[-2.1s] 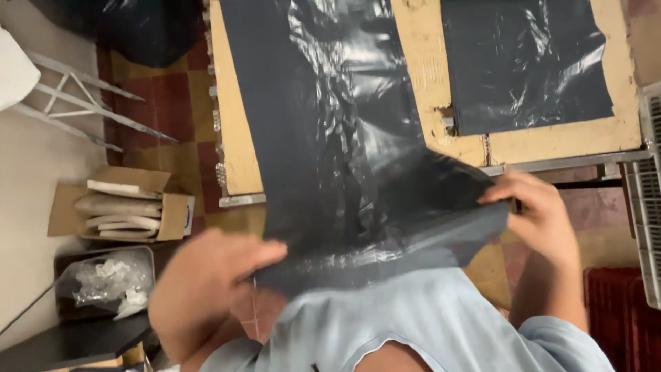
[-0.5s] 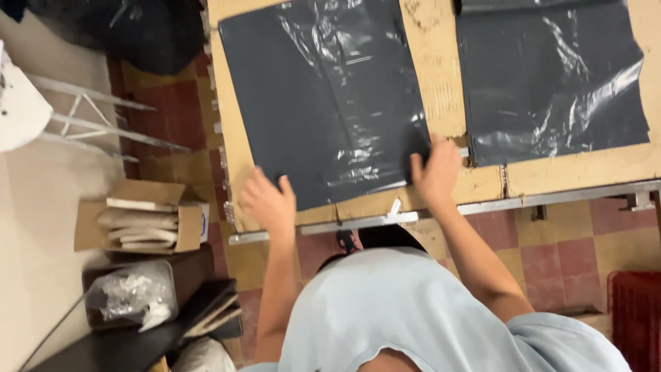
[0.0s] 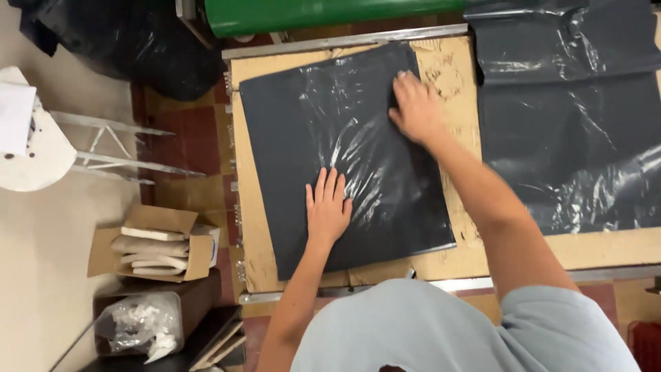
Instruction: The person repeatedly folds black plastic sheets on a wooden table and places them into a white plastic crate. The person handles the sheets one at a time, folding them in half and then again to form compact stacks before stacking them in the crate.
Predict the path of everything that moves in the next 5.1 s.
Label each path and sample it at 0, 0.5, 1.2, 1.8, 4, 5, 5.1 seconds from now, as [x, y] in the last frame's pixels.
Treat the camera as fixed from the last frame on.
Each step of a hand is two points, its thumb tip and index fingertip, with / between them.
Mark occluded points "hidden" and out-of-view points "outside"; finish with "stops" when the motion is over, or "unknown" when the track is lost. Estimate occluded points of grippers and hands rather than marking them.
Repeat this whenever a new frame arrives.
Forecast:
black plastic sheet: [346, 160] [354, 186] [350, 223] [383, 230] hidden [360, 212] [360, 212]
black plastic sheet: [570, 119] [570, 119] [570, 119] [570, 119] [567, 215] [499, 147] [502, 145]
left hand: [348, 200]/[343, 178] [273, 153]/[326, 156] [310, 280]/[302, 261] [323, 184]/[346, 208] unknown
right hand: [388, 113]/[390, 83] [398, 123]/[400, 113] [417, 251]/[407, 236] [394, 265]/[388, 268] outside [619, 66]/[648, 29] [603, 67]/[626, 20]

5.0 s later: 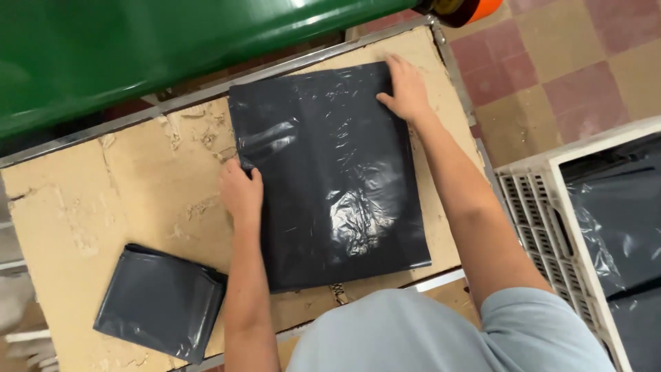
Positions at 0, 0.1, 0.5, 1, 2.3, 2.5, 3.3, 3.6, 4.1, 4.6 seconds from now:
black plastic sheet: [330, 176] [333, 171] [329, 208] [325, 245] [391, 232] [374, 278] [141, 316] [148, 327] outside outside
left hand: [254, 167]/[244, 168] [273, 166]/[258, 156] [238, 166]/[291, 164] [267, 231]/[248, 209] [361, 208]/[350, 195] [345, 276]/[334, 273] [129, 275]/[108, 270] [141, 273]/[123, 269] [299, 354]/[294, 352] [646, 264]/[634, 250]
right hand: [379, 94]/[389, 57] [372, 95]/[373, 50] [388, 150]/[388, 149] [403, 257]/[395, 255] [408, 258]/[399, 259] [389, 267]/[392, 263] [204, 295]/[208, 284] [202, 308]/[218, 270] [345, 357]/[344, 332] outside

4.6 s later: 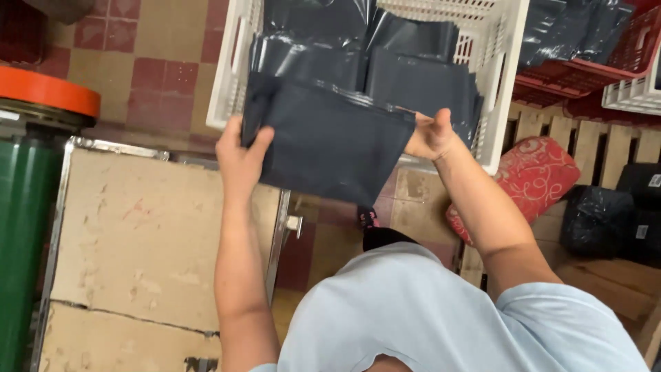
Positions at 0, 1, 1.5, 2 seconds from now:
black plastic sheet: [328, 139] outside outside [238, 37]
left hand: [269, 128]/[254, 130] outside [317, 30]/outside [271, 181]/[262, 164]
right hand: [444, 113]/[379, 111] [340, 14]/outside [321, 47]/[312, 11] [254, 147]/[235, 132]

